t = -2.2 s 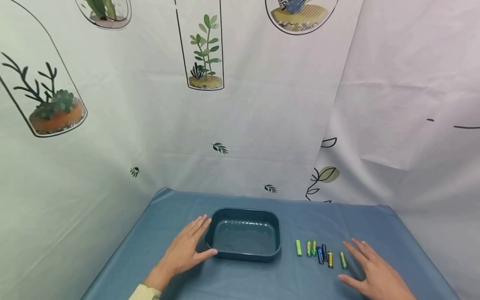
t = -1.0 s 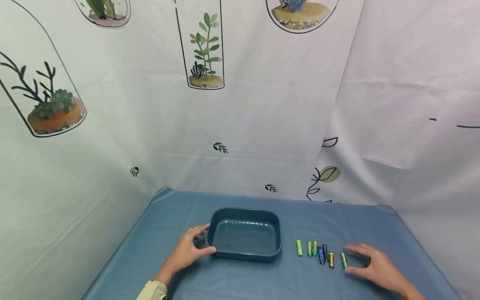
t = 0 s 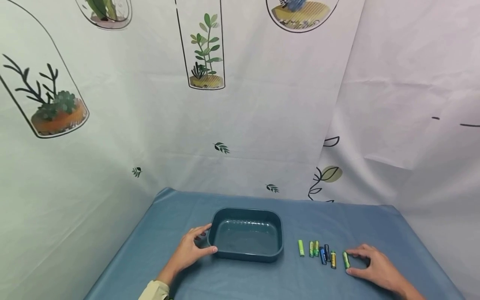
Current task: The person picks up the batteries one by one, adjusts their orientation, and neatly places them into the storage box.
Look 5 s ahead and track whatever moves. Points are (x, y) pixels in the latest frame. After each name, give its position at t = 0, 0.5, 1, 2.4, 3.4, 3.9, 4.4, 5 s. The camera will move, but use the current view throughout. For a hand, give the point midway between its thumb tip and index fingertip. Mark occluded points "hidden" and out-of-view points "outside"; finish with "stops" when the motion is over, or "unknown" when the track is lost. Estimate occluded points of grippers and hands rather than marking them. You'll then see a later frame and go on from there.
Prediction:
green battery: (347, 260) (347, 258) (348, 249) (302, 215) (269, 208) (255, 207) (242, 211) (233, 215)
right hand: (345, 266) (346, 265) (347, 256) (300, 220) (265, 212) (251, 211) (238, 215) (228, 219)

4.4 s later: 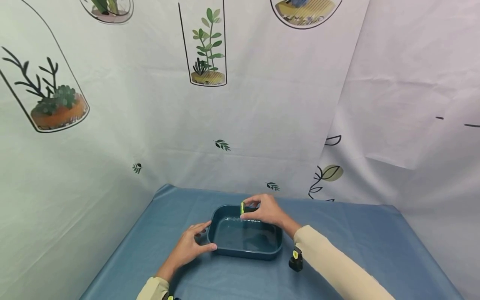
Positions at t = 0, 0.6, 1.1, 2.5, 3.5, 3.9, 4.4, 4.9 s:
green battery: (242, 209) (233, 213) (229, 216) (222, 224) (221, 227) stops
right hand: (238, 213) (228, 216) (224, 220) (217, 228) (216, 231) stops

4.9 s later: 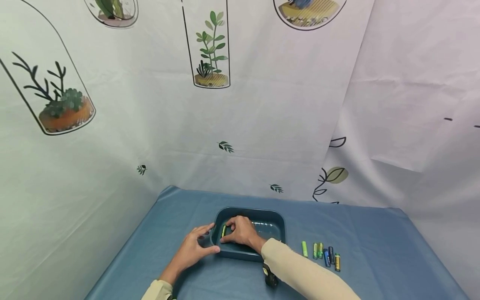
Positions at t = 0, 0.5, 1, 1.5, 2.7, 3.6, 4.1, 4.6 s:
right hand: (219, 236) (218, 235) (221, 226) (236, 218) (321, 234) (335, 256) (336, 262) (335, 264)

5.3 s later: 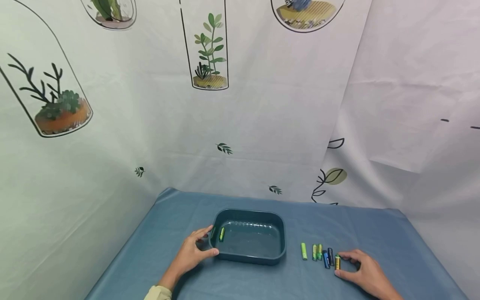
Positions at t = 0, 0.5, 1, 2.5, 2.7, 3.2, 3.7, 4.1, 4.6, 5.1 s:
yellow battery: (337, 262) (340, 257) (334, 246) (292, 222) (287, 220) (275, 215) (263, 212) (255, 213) (247, 215) (241, 216)
right hand: (335, 267) (338, 261) (332, 249) (289, 225) (284, 224) (271, 218) (258, 216) (251, 217) (242, 218) (236, 218)

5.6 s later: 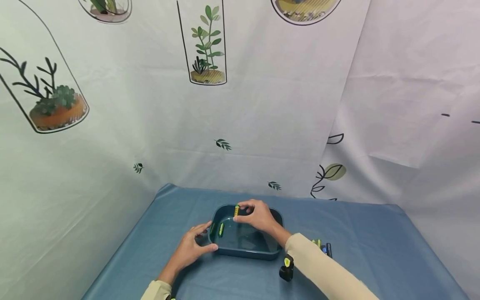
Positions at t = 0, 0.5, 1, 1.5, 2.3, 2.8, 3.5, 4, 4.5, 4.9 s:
yellow battery: (236, 212) (230, 215) (228, 217) (226, 222) (225, 226) stops
right hand: (232, 214) (225, 218) (224, 221) (221, 225) (220, 229) (220, 232) (219, 233) (219, 232) (223, 227) (234, 220)

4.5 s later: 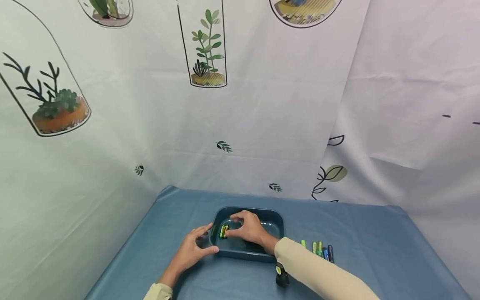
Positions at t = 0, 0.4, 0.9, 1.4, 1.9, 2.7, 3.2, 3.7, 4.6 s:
right hand: (223, 228) (235, 222) (263, 219) (303, 226) (327, 240) (328, 251) (327, 256) (328, 257) (330, 249)

